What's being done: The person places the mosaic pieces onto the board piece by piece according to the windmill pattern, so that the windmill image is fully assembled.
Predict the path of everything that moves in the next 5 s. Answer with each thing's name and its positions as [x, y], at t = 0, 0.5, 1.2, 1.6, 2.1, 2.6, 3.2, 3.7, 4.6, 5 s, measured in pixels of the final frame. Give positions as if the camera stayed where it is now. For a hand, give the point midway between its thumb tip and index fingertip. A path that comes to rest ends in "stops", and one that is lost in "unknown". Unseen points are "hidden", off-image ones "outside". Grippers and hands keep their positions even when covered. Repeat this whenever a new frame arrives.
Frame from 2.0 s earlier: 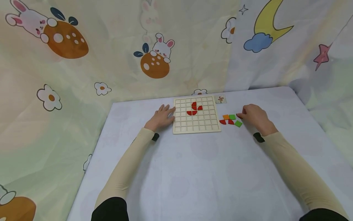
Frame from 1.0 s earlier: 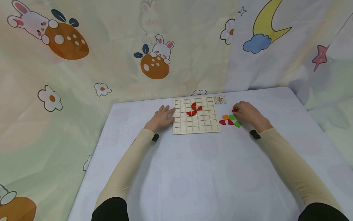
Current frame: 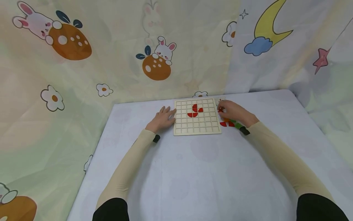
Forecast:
red quarter-circle mosaic piece: [221, 110] [208, 110] stops
right hand: [221, 113] [208, 111] [207, 112] [207, 111] [210, 112] [220, 118] [225, 126] [229, 124] [230, 127] [230, 128]

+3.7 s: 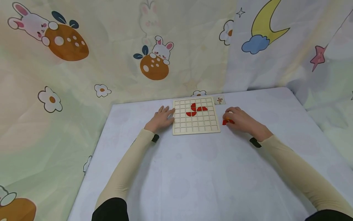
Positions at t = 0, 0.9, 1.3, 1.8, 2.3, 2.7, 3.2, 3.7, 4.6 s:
red quarter-circle mosaic piece: [224, 122] [226, 122] [225, 123] [226, 123] [225, 123] [225, 121] [212, 117] [203, 114] [199, 114]
right hand: [228, 123] [228, 125] [229, 127] [227, 124] [227, 126] [226, 123] [213, 120] [204, 116] [201, 115]

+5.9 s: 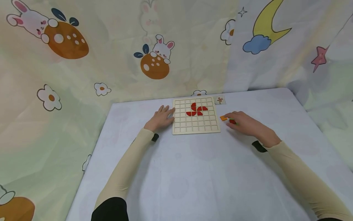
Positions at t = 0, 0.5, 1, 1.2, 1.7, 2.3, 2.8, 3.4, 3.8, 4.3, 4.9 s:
red quarter-circle mosaic piece: [232, 122] [232, 122] [229, 124] [229, 125] [229, 126] [228, 124] [216, 122] [200, 119] stops
right hand: [227, 122] [237, 127] [232, 129] [232, 127] [231, 128] [229, 127] [216, 126] [203, 121] stops

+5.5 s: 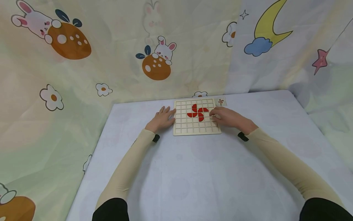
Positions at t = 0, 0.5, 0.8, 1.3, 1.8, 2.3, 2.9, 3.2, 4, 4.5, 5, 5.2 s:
green square mosaic piece: [233, 119] [233, 119] [233, 119] [233, 119] [228, 117] [214, 118] [197, 124] [195, 121] stops
right hand: [213, 119] [229, 117] [234, 120] [236, 121] [230, 119] [215, 119] [199, 125] [197, 123] [198, 122] [203, 124] [226, 120] [227, 121]

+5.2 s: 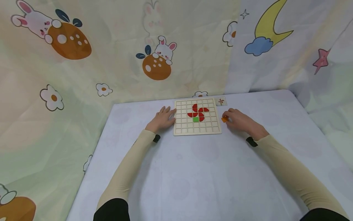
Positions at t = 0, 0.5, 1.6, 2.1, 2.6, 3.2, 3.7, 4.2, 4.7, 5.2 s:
orange square mosaic piece: [224, 120] [226, 119] [198, 128] [196, 126] stops
green square mosaic piece: [241, 126] [241, 126] [241, 126] [241, 126] [241, 126] [241, 126] [241, 126] [241, 125] [219, 130] [199, 132]
right hand: [227, 121] [228, 121] [200, 130] [198, 129] [198, 127] [203, 128] [226, 126] [241, 128] [221, 132] [200, 135]

